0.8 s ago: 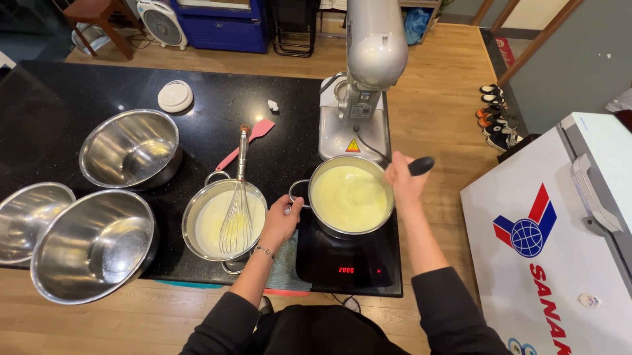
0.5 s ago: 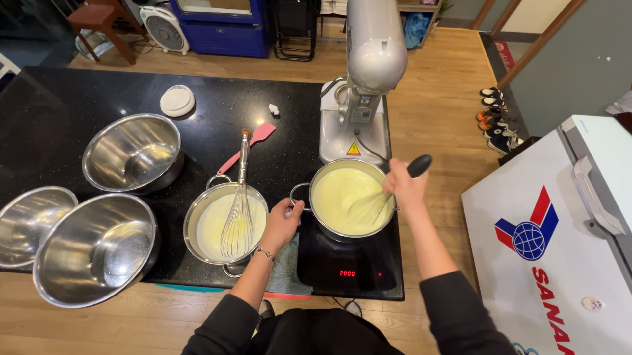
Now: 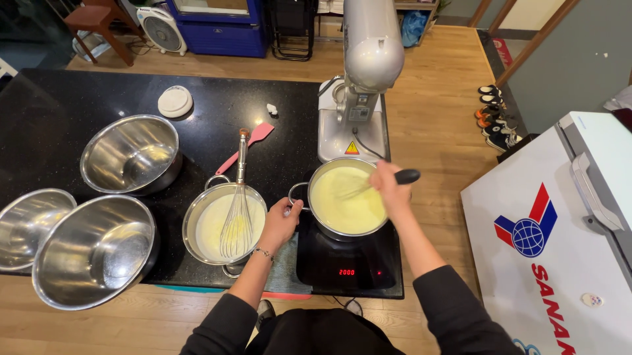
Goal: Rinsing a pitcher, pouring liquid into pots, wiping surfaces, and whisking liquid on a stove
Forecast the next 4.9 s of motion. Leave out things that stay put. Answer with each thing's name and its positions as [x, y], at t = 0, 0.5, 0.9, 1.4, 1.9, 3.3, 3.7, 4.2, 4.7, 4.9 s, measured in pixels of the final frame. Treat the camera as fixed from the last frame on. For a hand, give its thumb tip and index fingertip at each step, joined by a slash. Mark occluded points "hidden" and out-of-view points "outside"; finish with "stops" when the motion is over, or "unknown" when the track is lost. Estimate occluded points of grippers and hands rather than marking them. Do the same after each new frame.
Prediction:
black-handled whisk: [377, 184] [377, 188] [379, 195] [391, 174] [376, 184] [372, 186] [370, 195] [380, 188] [370, 208] [383, 201]
left hand: [301, 202]/[301, 207] [302, 201]/[302, 204] [301, 200]/[300, 202] [301, 202]/[300, 205] [301, 202]/[302, 205] [245, 266]/[251, 273] [232, 269]/[227, 277] [224, 270]/[224, 273] [264, 273]/[263, 278] [280, 228]/[283, 223]
right hand: [383, 160]/[384, 184] [380, 166]/[382, 183] [385, 164]/[390, 188] [384, 150]/[390, 173] [382, 157]/[388, 181] [371, 164]/[385, 187] [359, 178]/[380, 195] [388, 174]/[380, 181] [376, 196]/[379, 204] [389, 191]/[384, 198]

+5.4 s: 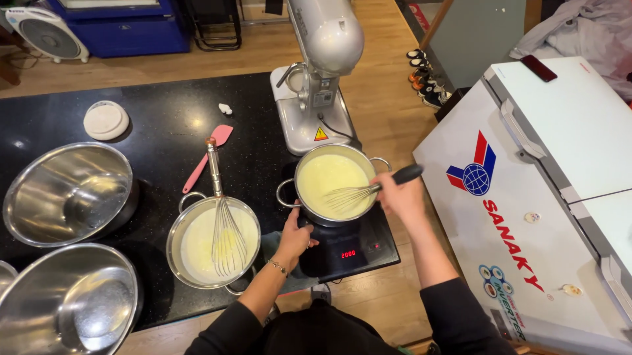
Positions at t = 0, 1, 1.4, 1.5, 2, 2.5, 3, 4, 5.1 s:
steel pot of yellow liquid: [336, 183] [336, 183] [336, 183] [336, 183] [329, 181] [265, 148] [242, 143] stops
black-handled whisk: [375, 187] [377, 180] [377, 170] [365, 177] [360, 166] [298, 130] [265, 125] [258, 141] [258, 141]
steel pot of pale milky liquid: [213, 243] [213, 243] [213, 243] [213, 243] [213, 243] [213, 243] [213, 243] [217, 243] [314, 202]
large steel whisk with copper tip: [220, 203] [220, 203] [220, 203] [220, 203] [220, 203] [220, 203] [220, 203] [220, 203] [352, 184]
left hand: [310, 226]/[298, 201] [299, 223]/[295, 205] [270, 196]/[282, 201] [274, 193]/[283, 199] [269, 191]/[275, 193] [212, 167]/[217, 168] [202, 157]/[201, 165] [240, 282]/[253, 287] [262, 209]/[268, 216]
right hand: [378, 176]/[372, 179] [378, 167]/[374, 172] [377, 167]/[373, 169] [374, 167]/[370, 169] [366, 153]/[364, 146] [301, 118]/[300, 111] [266, 114]/[262, 108] [171, 207]/[182, 190] [346, 165]/[352, 157]

